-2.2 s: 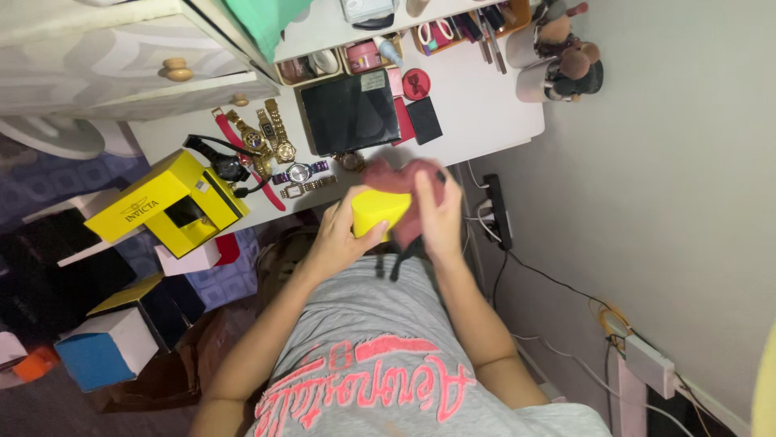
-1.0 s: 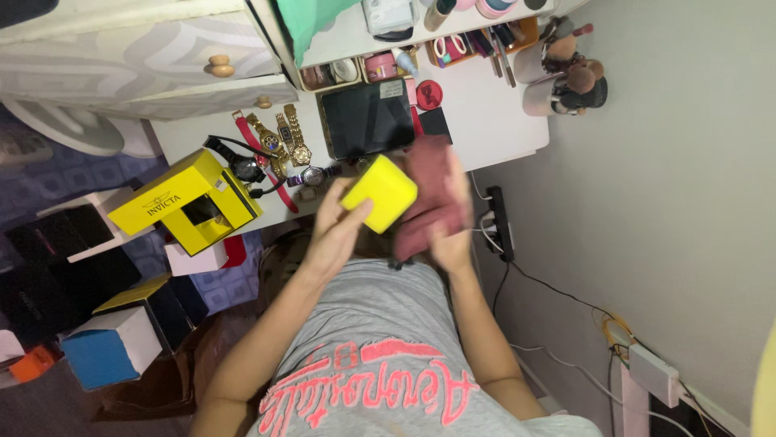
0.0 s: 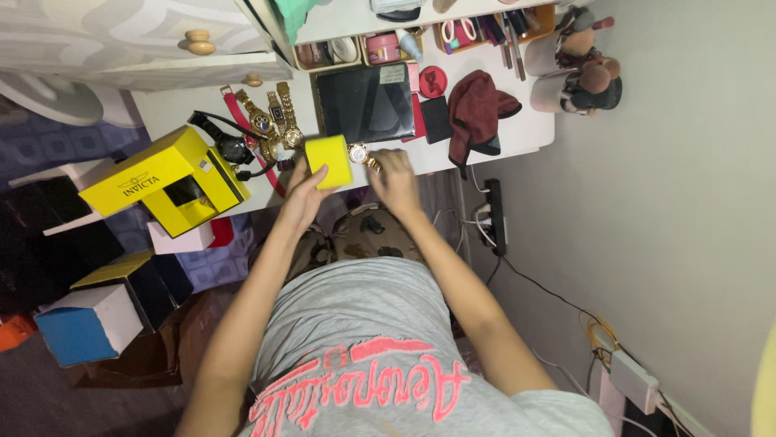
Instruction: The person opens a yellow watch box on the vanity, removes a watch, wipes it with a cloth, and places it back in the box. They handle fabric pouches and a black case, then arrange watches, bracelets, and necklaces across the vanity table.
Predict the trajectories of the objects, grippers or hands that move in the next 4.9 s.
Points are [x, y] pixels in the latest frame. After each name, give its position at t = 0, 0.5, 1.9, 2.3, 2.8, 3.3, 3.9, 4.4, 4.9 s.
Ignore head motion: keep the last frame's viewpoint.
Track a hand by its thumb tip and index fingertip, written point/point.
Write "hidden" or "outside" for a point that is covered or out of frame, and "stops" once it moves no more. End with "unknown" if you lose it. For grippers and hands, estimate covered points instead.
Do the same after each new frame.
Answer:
yellow watch cushion: [327, 161] [317, 155] [316, 202] [301, 185] [302, 187] [324, 195] [308, 201] [306, 211] [283, 224]
gold watch with round white face: [359, 153] [349, 158] [325, 197] [313, 207] [318, 206] [318, 199] [305, 200] [305, 217] [280, 222]
left hand: [325, 163]/[325, 142] [314, 155]/[310, 135] [327, 214]/[308, 181] [306, 204]/[283, 171] [295, 194]/[295, 163] [296, 199]/[299, 170] [289, 197]/[293, 174] [289, 207]/[283, 184] [264, 207]/[269, 189]
right hand: [366, 165]/[370, 147] [342, 163]/[349, 140] [315, 211]/[318, 182] [301, 218]/[310, 187] [309, 224]/[315, 186] [304, 220]/[306, 183] [297, 231]/[291, 190] [306, 222]/[296, 187] [292, 191]/[282, 176]

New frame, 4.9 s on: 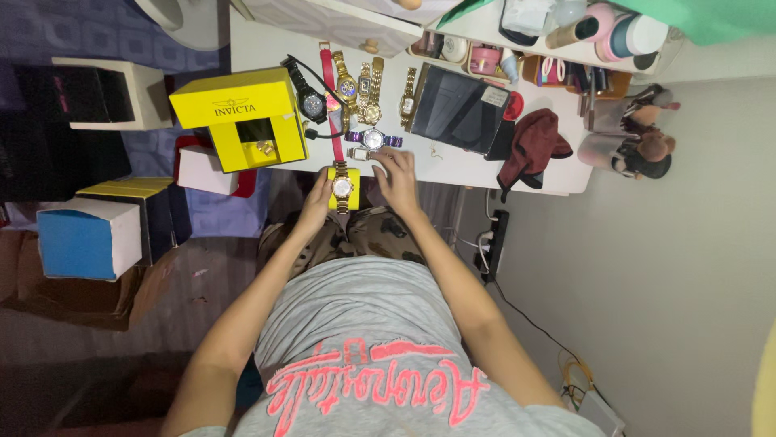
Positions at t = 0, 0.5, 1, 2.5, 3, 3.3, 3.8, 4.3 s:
yellow watch cushion: [343, 189] [361, 182] [368, 166] [389, 152] stops
maroon cloth: [533, 146] [533, 146] [533, 146] [533, 146] [549, 149] [509, 172] [378, 165] [356, 174]
gold watch with round white face: [342, 187] [361, 181] [369, 165] [386, 157] stops
purple-strap watch: [373, 140] [378, 129] [379, 119] [371, 121] stops
silver rectangular watch: [361, 154] [362, 144] [363, 134] [354, 138] stops
glossy black card: [253, 130] [253, 130] [253, 130] [253, 130] [253, 130] [253, 130] [253, 130] [237, 134]
left hand: [335, 168]/[338, 152] [355, 160]/[353, 144] [363, 144]/[358, 128] [416, 180]/[418, 184] [436, 166]/[441, 170] [294, 157]/[302, 152] [207, 133]/[203, 131] [233, 139]/[224, 142]
right hand: [369, 161]/[365, 143] [370, 140]/[367, 127] [391, 142]/[379, 120] [519, 161]/[520, 154] [573, 161]/[575, 157] [558, 189]/[555, 186] [386, 126]/[387, 121] [363, 134]/[362, 125]

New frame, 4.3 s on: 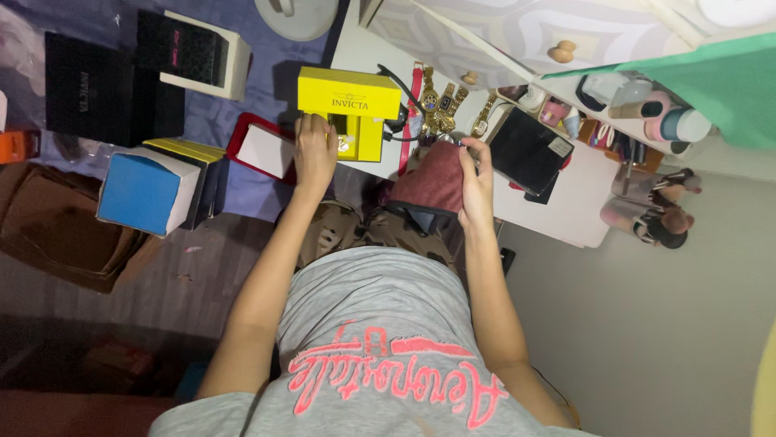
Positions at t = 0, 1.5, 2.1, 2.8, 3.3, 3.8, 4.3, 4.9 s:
maroon cloth: [430, 185] [444, 211] [411, 193] [448, 184] [398, 170] [379, 153] [380, 166] [395, 173]
glossy black card: [336, 124] [416, 201] [413, 238] [329, 186] [326, 131] [345, 128] [345, 121] [350, 140]
left hand: [333, 127]/[327, 128] [399, 197]/[407, 183] [385, 181]/[421, 154] [323, 168]/[324, 149] [316, 136]/[304, 131] [348, 137]/[334, 143] [355, 138]/[361, 114] [359, 138]/[361, 129]
right hand: [461, 152]/[461, 144] [442, 223]/[443, 201] [417, 220]/[422, 195] [452, 188]/[453, 169] [405, 181]/[398, 146] [376, 163]/[372, 127] [380, 178]/[371, 144] [400, 184]/[388, 153]

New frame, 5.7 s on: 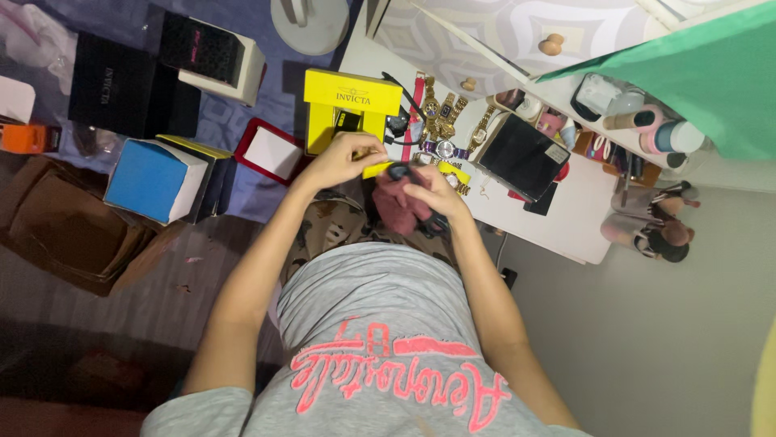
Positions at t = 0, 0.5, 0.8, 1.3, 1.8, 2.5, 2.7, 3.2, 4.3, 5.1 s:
maroon cloth: [401, 200] [404, 204] [396, 197] [371, 184] [408, 117] [399, 107] [400, 97] [401, 97] [397, 101] [397, 114]
yellow Invicta watch box: [349, 109] [349, 109] [349, 109] [349, 109] [349, 109] [345, 113] [344, 109] [346, 110] [343, 116] [342, 123]
small yellow booklet: [377, 169] [384, 169] [386, 151] [355, 138] [329, 133] [338, 104] [339, 91] [336, 92] hidden hidden
left hand: [383, 156]/[385, 154] [378, 159]/[376, 156] [375, 161]/[374, 159] [350, 138]/[345, 127] [324, 128]/[325, 128] [332, 95]/[336, 101] [333, 77]/[340, 87] [330, 60]/[346, 68] [325, 100]/[329, 105] [335, 131]/[332, 119]
right hand: [404, 189]/[396, 187] [413, 185]/[404, 184] [406, 181]/[395, 175] [375, 157]/[363, 152] [391, 129]/[400, 86] [381, 96]/[389, 61] [379, 91]/[386, 55] [380, 94]/[387, 58] [376, 102]/[384, 64] [377, 117]/[385, 81]

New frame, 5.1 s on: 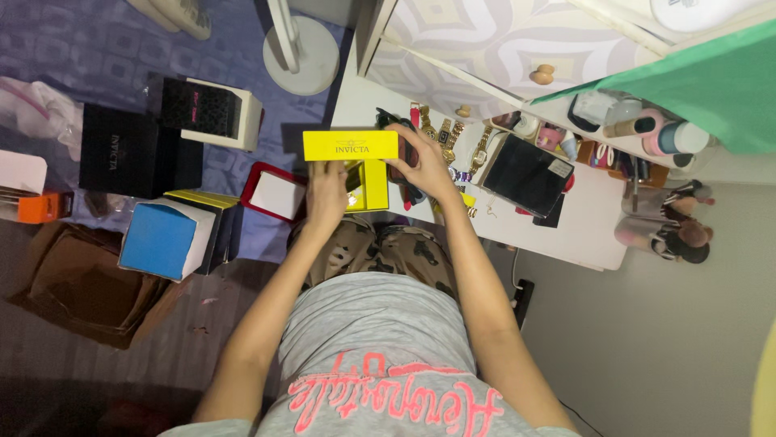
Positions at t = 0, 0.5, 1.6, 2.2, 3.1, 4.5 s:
maroon cloth: [405, 155] [407, 163] [408, 161] [409, 158] [422, 150] [423, 153]
glossy black card: [352, 181] [323, 191] [311, 177] stops
small gold watch links: hidden [352, 193] hidden [363, 196] [357, 184] [380, 186]
left hand: [344, 175]/[340, 163] [315, 190]/[306, 169] [354, 186]/[354, 187] [357, 199]/[366, 195] [349, 181]/[350, 177] [371, 186]/[373, 179]
right hand: [385, 160]/[390, 125] [387, 161]/[392, 128] [386, 161]/[391, 127] [387, 158]/[392, 124] [406, 164]/[426, 115] [392, 191]/[395, 188]

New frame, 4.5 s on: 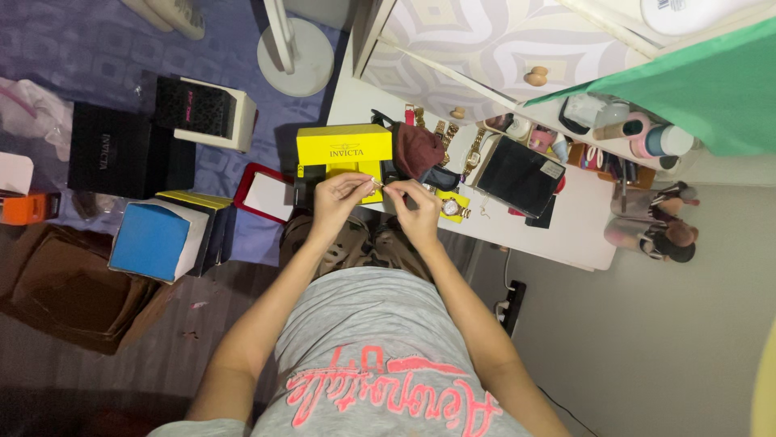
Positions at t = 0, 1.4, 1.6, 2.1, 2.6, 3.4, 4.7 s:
yellow Invicta watch box: [343, 161] [345, 157] [345, 153] [345, 145] stops
small gold watch links: [377, 185] [364, 147] [354, 140] hidden hidden [305, 132] hidden
left hand: [368, 185]/[370, 178] [308, 146]/[301, 107] [307, 135]/[302, 96] [307, 122]/[303, 80] [308, 121]/[302, 81] [309, 119]/[302, 78] [311, 115]/[303, 79]
right hand: [389, 189]/[392, 186] [369, 149]/[370, 143] [359, 140]/[359, 134] [350, 119]/[346, 105] [353, 122]/[345, 102] [305, 132]/[304, 117] [321, 119]/[312, 104]

